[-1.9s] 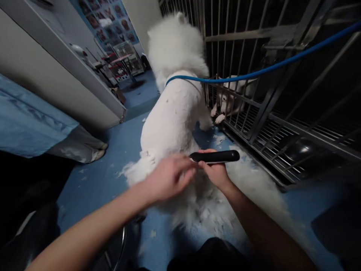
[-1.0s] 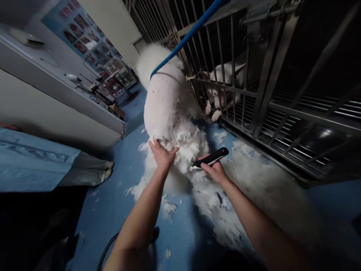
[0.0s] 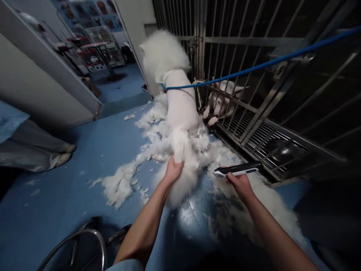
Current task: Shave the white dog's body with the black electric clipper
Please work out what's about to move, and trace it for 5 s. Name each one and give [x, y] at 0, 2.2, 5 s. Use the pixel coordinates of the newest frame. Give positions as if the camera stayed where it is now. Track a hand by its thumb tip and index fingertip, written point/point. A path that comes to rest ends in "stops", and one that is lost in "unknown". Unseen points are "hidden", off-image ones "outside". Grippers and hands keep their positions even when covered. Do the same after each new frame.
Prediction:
black electric clipper: [237, 170] hidden [294, 176]
partly shaved white dog: [180, 105] [225, 103] hidden
left hand: [182, 162]/[183, 158] [272, 188]/[270, 182] unknown

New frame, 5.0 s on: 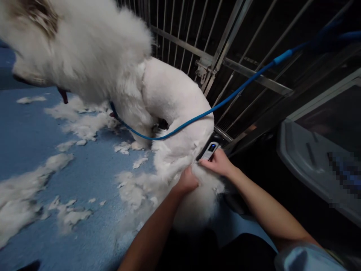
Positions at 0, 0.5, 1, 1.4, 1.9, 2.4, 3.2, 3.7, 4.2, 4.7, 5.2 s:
black electric clipper: [209, 150] [216, 148] [217, 154] [226, 146] [220, 157] [227, 160] [216, 169] [225, 167] [236, 165] [232, 168] [228, 168]
partly shaved white dog: hidden [163, 90] [165, 90] [167, 89] [171, 90] [173, 90] [176, 88] [180, 92] stops
right hand: [201, 159]/[205, 157] [204, 160]/[207, 155] [207, 162]/[207, 155] [211, 158]/[212, 151] [212, 166]/[211, 157] [215, 165]/[215, 156] [205, 174]/[204, 168] unknown

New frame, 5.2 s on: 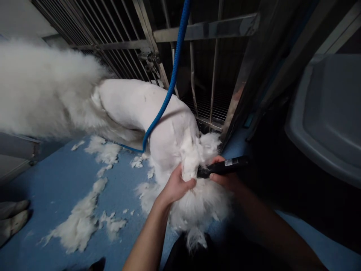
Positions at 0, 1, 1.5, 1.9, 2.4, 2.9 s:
black electric clipper: [223, 167] [221, 171] [219, 176] [226, 176] [221, 184] [220, 191]
left hand: [195, 180]/[195, 166] [192, 184]/[191, 161] [193, 187]/[195, 164] [196, 187]/[193, 165] [196, 186]/[190, 164] [189, 178]/[196, 170]
right hand: [210, 173]/[214, 166] [206, 175]/[213, 165] [203, 182]/[211, 172] [202, 182]/[214, 171] [199, 185]/[207, 174] [205, 192]/[206, 179]

